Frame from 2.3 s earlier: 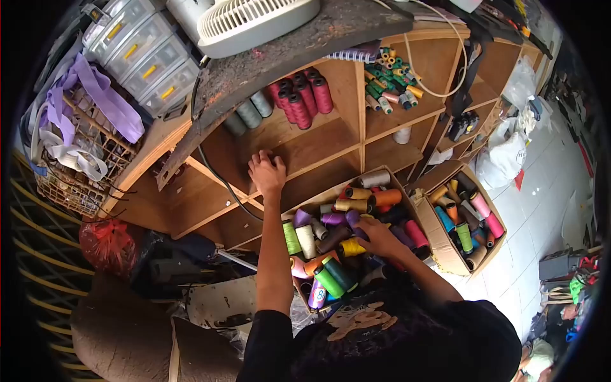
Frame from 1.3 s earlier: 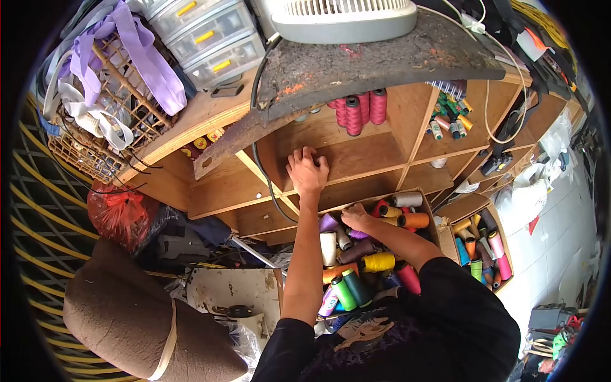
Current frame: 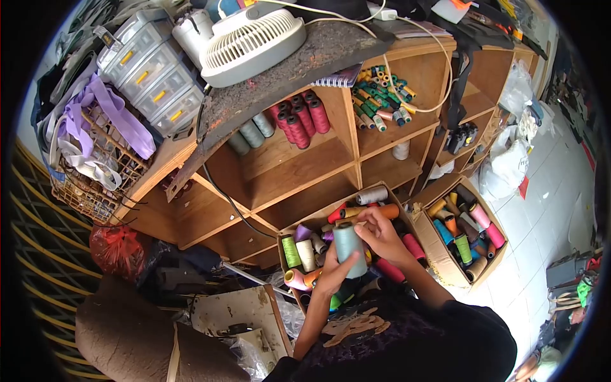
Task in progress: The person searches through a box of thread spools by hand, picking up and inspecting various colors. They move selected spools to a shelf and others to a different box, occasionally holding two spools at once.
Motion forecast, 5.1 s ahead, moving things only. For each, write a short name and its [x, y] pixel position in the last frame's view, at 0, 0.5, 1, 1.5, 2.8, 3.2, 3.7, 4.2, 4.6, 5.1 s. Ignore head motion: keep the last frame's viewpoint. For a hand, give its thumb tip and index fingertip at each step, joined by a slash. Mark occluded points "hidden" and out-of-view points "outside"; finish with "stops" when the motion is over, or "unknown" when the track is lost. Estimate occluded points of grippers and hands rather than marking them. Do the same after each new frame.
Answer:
grey-blue thread spool: [349, 250] [324, 242] [318, 244] [324, 243] [251, 155] [249, 158] [248, 160] [242, 154] stops
left hand: [357, 250]/[355, 234] [308, 239]/[329, 230] [301, 241]/[316, 226] [328, 246]/[316, 229] [261, 154]/[238, 148] [251, 143]/[238, 141] [265, 151]/[259, 152] [262, 159]/[249, 155] [265, 169]/[251, 163] [267, 163]/[249, 159]
right hand: [354, 234]/[358, 217] [362, 248]/[362, 239] [373, 235]/[372, 230] [356, 265]/[348, 265] [368, 239]/[365, 236] [374, 244]/[372, 237] [372, 253]/[370, 245] [378, 258]/[377, 249] [377, 263]/[376, 253] [382, 260]/[382, 249]

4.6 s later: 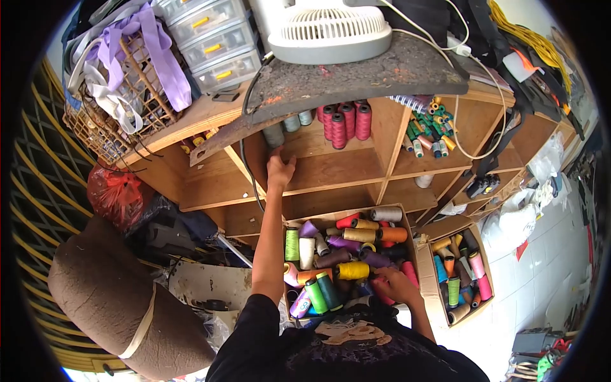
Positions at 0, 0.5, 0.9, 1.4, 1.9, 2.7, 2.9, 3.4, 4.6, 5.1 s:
dark purple thread spool: [377, 260] [377, 260] [377, 260] [377, 260] [377, 260] [365, 256] [365, 255] [367, 256] [394, 249] [387, 249]
left hand: [294, 157]/[281, 146] [296, 151]/[279, 141] [305, 184]/[299, 170] [291, 271]/[289, 266] [288, 266]/[285, 265] [286, 264]/[284, 263] [288, 266]/[285, 264] [289, 266]/[286, 264] [294, 271]/[287, 263] [296, 267]/[288, 258]
right hand: [376, 283]/[377, 273] [382, 282]/[384, 270] [378, 284]/[379, 274] [364, 286]/[365, 275] [364, 285]/[363, 275] [358, 279]/[357, 260] [361, 269]/[364, 247] [368, 265]/[371, 246] [389, 257]/[398, 247] [386, 263]/[395, 247]

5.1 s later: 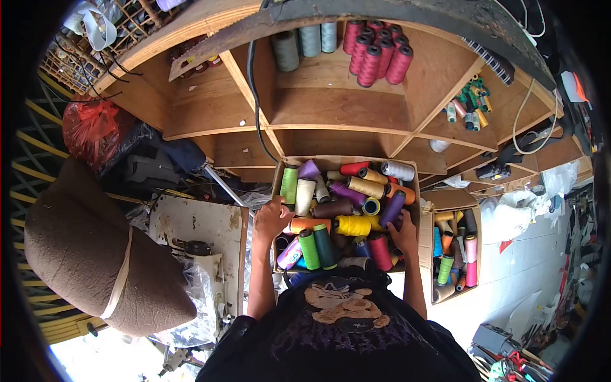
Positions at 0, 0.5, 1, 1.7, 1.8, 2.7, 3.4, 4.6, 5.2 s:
dark purple thread spool: [392, 209] [384, 213] [382, 212] [374, 210] [372, 209] [386, 216] stops
lime green thread spool: [445, 268] [445, 268] [445, 268] [445, 268] [445, 268] [445, 268] [445, 268] hidden [465, 270]
left hand: [292, 215]/[284, 202] [298, 211]/[291, 199] [315, 204]/[309, 189] [315, 205]/[313, 179] [315, 204]/[313, 177] [315, 207]/[314, 197] [312, 216]/[309, 187] [312, 223]/[298, 202] [308, 223]/[297, 200]
right hand: [389, 225]/[402, 210] [380, 229]/[393, 212] [378, 232]/[389, 213] [370, 219]/[377, 198] [369, 218]/[377, 198] [384, 232]/[395, 222] [399, 238]/[407, 229] [439, 268]/[458, 264] [469, 275]/[470, 273]

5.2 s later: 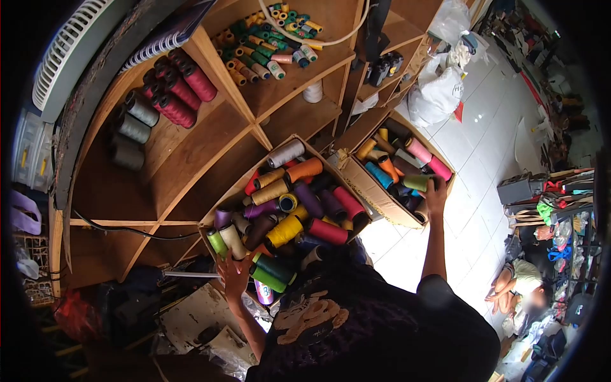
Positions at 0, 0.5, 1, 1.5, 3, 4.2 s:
lime green thread spool: [416, 182] [408, 174] [411, 198] [415, 203] stops
pale blue thread spool: [409, 159] [409, 159] [409, 159] [410, 160] [301, 268] [292, 304]
left hand: [249, 260]/[229, 249] [254, 252]/[233, 241] [250, 256]/[233, 246] [252, 263]/[237, 253] [298, 294]/[287, 256] [266, 281]/[262, 274]
right hand: [430, 179]/[431, 175] [429, 171]/[418, 170] [413, 197]/[430, 190] [413, 165]/[425, 166] [330, 272]/[311, 248] [324, 288]/[285, 261]

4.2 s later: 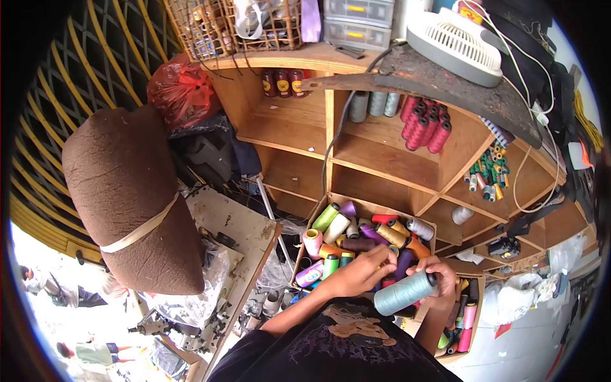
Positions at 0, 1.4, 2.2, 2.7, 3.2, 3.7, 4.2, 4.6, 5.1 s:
pale blue thread spool: [404, 293] [417, 284] [414, 292] [411, 266] [405, 273] [402, 271] [402, 269] [402, 271] [407, 273]
left hand: [393, 269]/[392, 264] [391, 275]/[391, 266] [391, 280]/[398, 275] [404, 289]/[403, 248] [398, 294]/[402, 283] [394, 293]/[396, 275] [396, 285]/[396, 266] [398, 291]/[400, 273] [401, 285]/[404, 252]
right hand: [419, 304]/[426, 269] [425, 291]/[432, 267] [427, 294]/[431, 268] [408, 274]/[425, 257] [412, 275]/[425, 247] [426, 241]/[409, 249] [422, 248]/[404, 249] [404, 259]/[402, 252] [417, 251]/[412, 253]

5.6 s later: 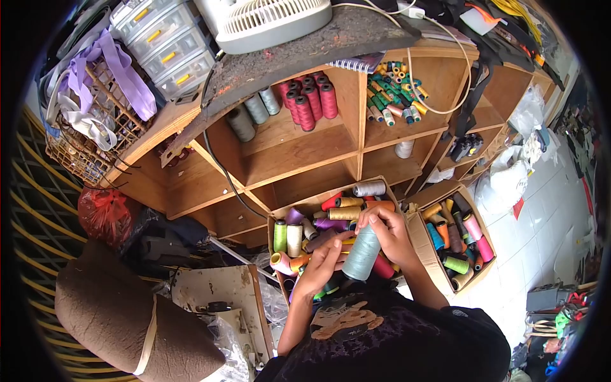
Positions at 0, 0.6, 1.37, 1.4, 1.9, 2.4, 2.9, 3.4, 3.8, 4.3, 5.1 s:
pale blue thread spool: [363, 252] [377, 244] [364, 259] [363, 259] [356, 264] [362, 267] [332, 242] [294, 173] hidden hidden [255, 117]
left hand: [345, 243]/[353, 234] [353, 275]/[369, 246] [367, 290]/[374, 258] [368, 288]/[373, 256] [365, 284]/[370, 269] [372, 289]/[371, 273] [350, 256]/[345, 239] [283, 172]/[274, 157] [261, 148]/[243, 139] [269, 146]/[248, 139] [265, 146]/[253, 140]
right hand: [369, 218]/[364, 226] [386, 205]/[382, 217] [363, 227]/[361, 234] [361, 229]/[360, 235] [375, 235]/[369, 216] [382, 213]/[385, 200] [358, 225]/[355, 210] [295, 195]/[295, 166] [258, 132]/[265, 118] [265, 142]/[274, 120] [395, 288]/[399, 275]

